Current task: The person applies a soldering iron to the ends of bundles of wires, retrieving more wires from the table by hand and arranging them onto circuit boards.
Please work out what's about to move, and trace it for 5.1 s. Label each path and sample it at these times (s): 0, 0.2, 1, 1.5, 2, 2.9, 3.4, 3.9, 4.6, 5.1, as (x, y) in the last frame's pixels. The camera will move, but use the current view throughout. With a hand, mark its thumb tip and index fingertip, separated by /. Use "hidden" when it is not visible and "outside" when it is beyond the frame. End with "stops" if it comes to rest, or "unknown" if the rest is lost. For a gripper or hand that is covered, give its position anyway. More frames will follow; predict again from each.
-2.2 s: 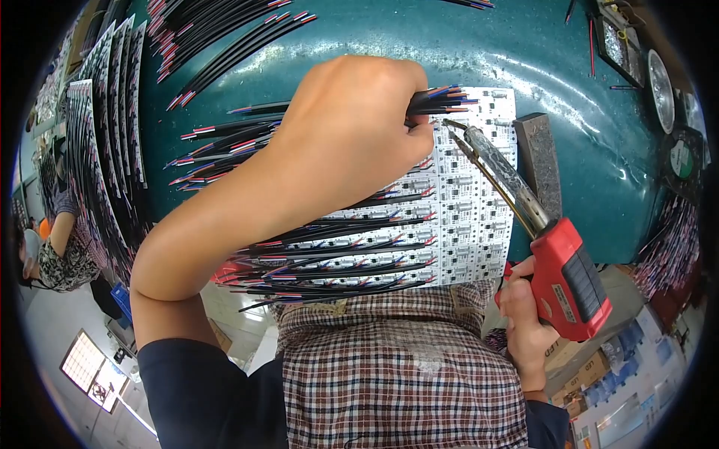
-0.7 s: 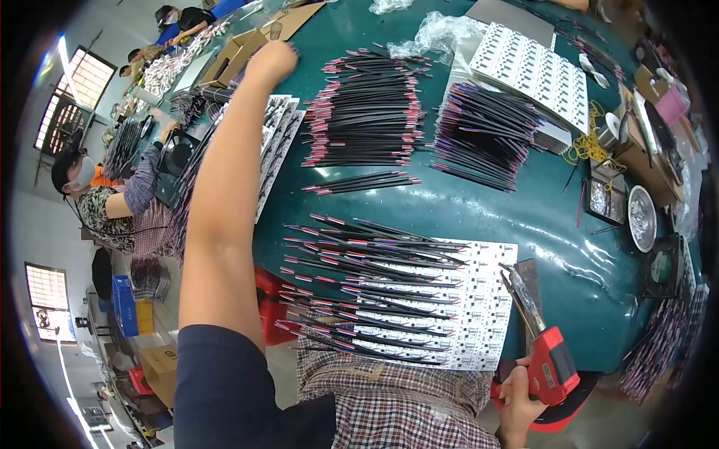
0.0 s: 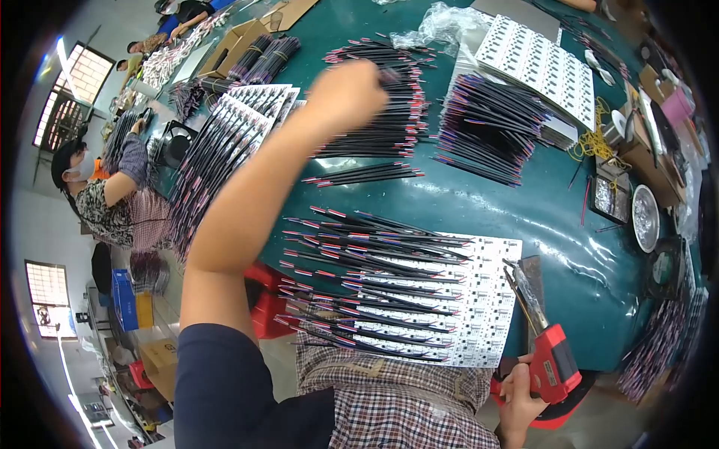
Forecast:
red soldering gun: (550, 352) (552, 351) (582, 343) (588, 348) (593, 354) (556, 371) (534, 369) (531, 360) (536, 366) (530, 367)
bunch of black wires with blue and red tips: (385, 77) (441, 138) (403, 243) (403, 243) (403, 243) (447, 227) (450, 257) (457, 257) (466, 258) (468, 254)
tied bundle of wires: (216, 85) (216, 85) (215, 91) (207, 93) outside hidden hidden hidden hidden hidden
left hand: (376, 93)/(365, 89) (422, 145)/(409, 137) (226, 80)/(221, 86) (199, 85)/(195, 91) outside/(333, 5) (467, 252)/(454, 234) (461, 276)/(454, 265) (464, 271)/(457, 262) stops
right hand: (520, 363)/(523, 358) (524, 363)/(527, 358) (552, 354)/(556, 351) (553, 356)/(558, 352) (561, 360)/(566, 354) (520, 379)/(527, 369) (496, 379)/(504, 369) (496, 370)/(499, 367) (498, 375)/(505, 371) (494, 377)/(498, 374)

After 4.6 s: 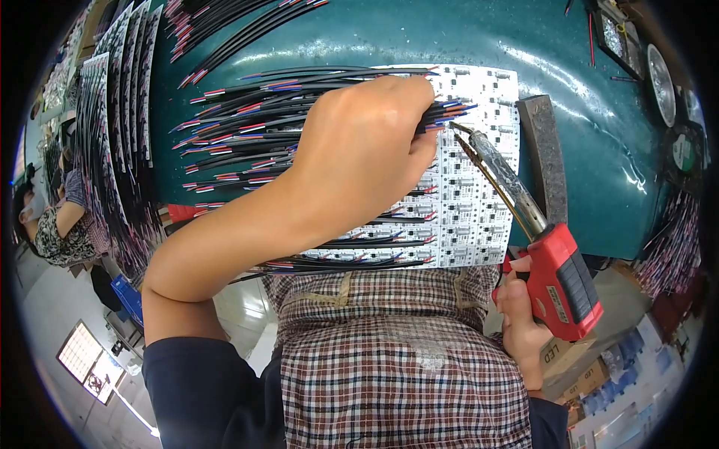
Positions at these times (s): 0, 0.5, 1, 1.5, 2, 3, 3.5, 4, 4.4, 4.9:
red soldering gun: (558, 267) (550, 267) (568, 274) (571, 285) (550, 287) (548, 285) (543, 286) (559, 293) (556, 308) (547, 308)
bunch of black wires with blue and red tips: (434, 113) (435, 108) (431, 104) (405, 87) (421, 133) (424, 127) (438, 139) (436, 112) (410, 132) (413, 157)
left hand: (426, 125)/(414, 112) (424, 124)/(412, 111) (430, 123)/(417, 99) (424, 110)/(417, 92) (431, 158)/(418, 140) (423, 155)/(415, 137) (417, 164)/(410, 155) (437, 149)/(424, 131) (427, 156)/(426, 138) (424, 181)/(415, 175)
right hand: (508, 281)/(516, 271) (502, 282)/(506, 276) (518, 282)/(518, 282) (522, 291)/(522, 286) (501, 297)/(508, 282) (499, 297)/(505, 289) (497, 298)/(500, 295) (509, 302)/(515, 289) (506, 315)/(516, 296) (496, 318)/(506, 296)

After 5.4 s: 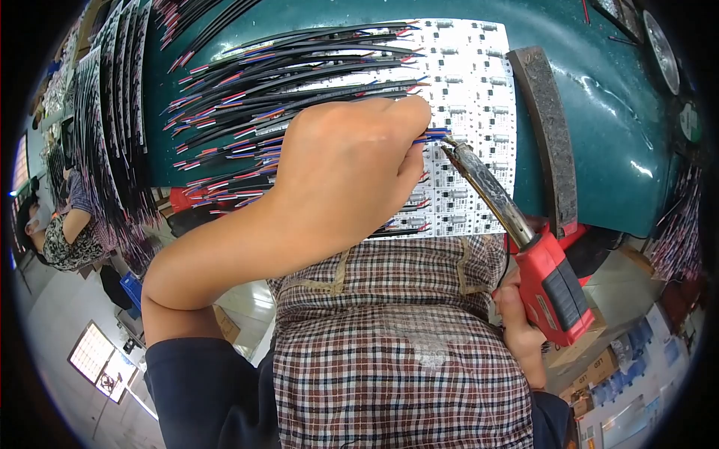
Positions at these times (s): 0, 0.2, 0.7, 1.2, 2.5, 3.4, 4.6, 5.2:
red soldering gun: (547, 275) (547, 274) (552, 281) (560, 287) (544, 289) (542, 286) (553, 304) (538, 284)
bunch of black wires with blue and red tips: (430, 136) (432, 136) (436, 137) (451, 144) (420, 158) (428, 151) (419, 169) (430, 163)
left hand: (409, 142)/(400, 139) (409, 143)/(402, 137) (406, 142)/(400, 139) (405, 151)/(398, 141) (415, 166)/(404, 154) (417, 158)/(405, 153) (412, 167)/(407, 160) (414, 169)/(408, 158)
right hand: (490, 294)/(501, 275) (489, 293)/(502, 274) (492, 298)/(504, 279) (499, 296)/(507, 281) (498, 298)/(502, 287) (494, 300)/(501, 289) (504, 313)/(509, 300) (497, 295)/(499, 294)

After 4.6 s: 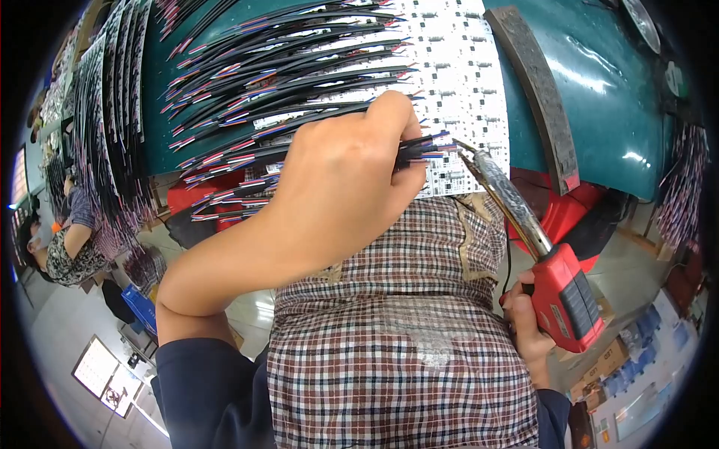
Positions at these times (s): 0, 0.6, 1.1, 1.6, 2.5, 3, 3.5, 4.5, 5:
red soldering gun: (562, 285) (545, 266) (548, 270) (598, 308) (553, 285) (540, 271) (541, 279) (538, 280) (547, 287)
bunch of black wires with blue and red tips: (416, 149) (427, 144) (427, 132) (433, 135) (422, 154) (433, 161) (436, 159) (442, 168) (445, 168)
left hand: (409, 148)/(403, 140) (412, 153)/(405, 141) (416, 142)/(406, 137) (417, 144)/(407, 140) (421, 158)/(409, 149) (424, 164)/(411, 160) (423, 165)/(413, 160) (424, 172)/(413, 168) (425, 172)/(412, 170)
right hand: (513, 298)/(517, 284) (504, 281)/(506, 279) (503, 283)/(510, 268) (521, 300)/(533, 284) (506, 299)/(512, 283) (498, 287)/(503, 280) (497, 291)/(505, 281) (497, 295)/(501, 286) (504, 297)/(511, 286)

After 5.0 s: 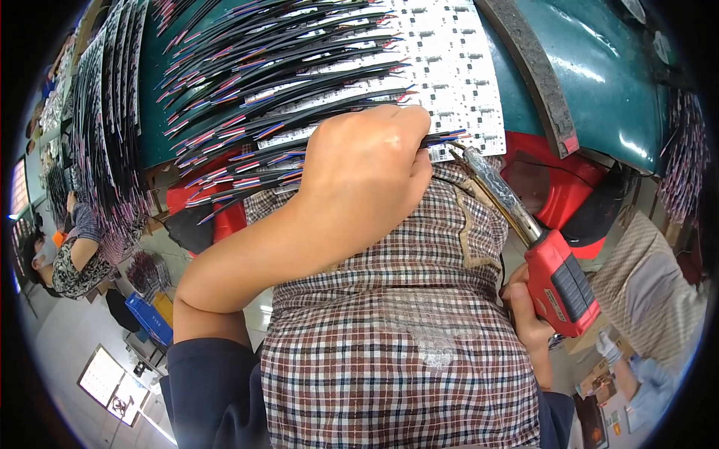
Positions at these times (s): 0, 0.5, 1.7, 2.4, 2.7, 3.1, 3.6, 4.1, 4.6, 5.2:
red soldering gun: (555, 271) (576, 251) (597, 239) (613, 240) (631, 195) (613, 155) (607, 151) (614, 159) (608, 162) (612, 175)
bunch of black wires with blue and red tips: (436, 139) outside hidden hidden hidden hidden hidden hidden hidden hidden
bunch of black wires with red and white tips: (188, 21) hidden outside outside hidden outside outside outside outside outside
left hand: (418, 149)/(403, 145) outside outside outside unknown
right hand: (510, 284)/(517, 272) (533, 266)/(534, 263) (545, 256)/(548, 254) (558, 253)/(558, 251) (575, 211)/(574, 198) (565, 173)/(568, 155) (551, 175)/(558, 162) (557, 180)/(565, 165) (554, 187)/(562, 169) (555, 199)/(561, 183)

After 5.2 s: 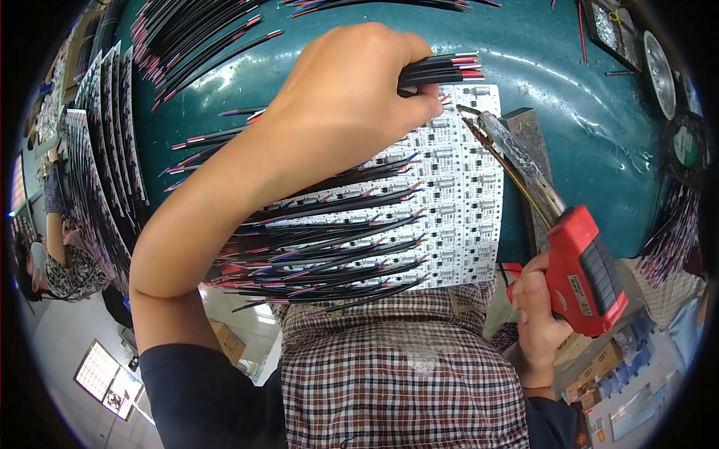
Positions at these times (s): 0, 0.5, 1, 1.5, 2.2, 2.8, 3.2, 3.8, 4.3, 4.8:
red soldering gun: (580, 256) (586, 261) (589, 261) (589, 264) (569, 257) (564, 251) (571, 256) (572, 261) (563, 261) (576, 267)
bunch of black wires with red and white tips: (431, 71) (449, 87) (428, 47) (409, 37) (426, 118) (431, 126) (424, 113) (430, 120) (426, 101) (426, 100)
left hand: (429, 98)/(408, 82) (432, 99)/(411, 83) (435, 66)/(415, 50) (428, 59)/(405, 56) (414, 125)/(406, 108) (409, 129)/(403, 114) (417, 124)/(403, 106) (416, 128)/(405, 110) (424, 118)/(404, 99) (428, 116)/(405, 94)
right hand: (525, 273)/(534, 257) (530, 275)/(535, 264) (539, 273)/(542, 266) (537, 275)/(542, 267) (519, 273)/(527, 255) (516, 267)/(523, 257) (520, 273)/(530, 256) (516, 279)/(526, 262) (514, 279)/(521, 267) (527, 282)/(529, 272)

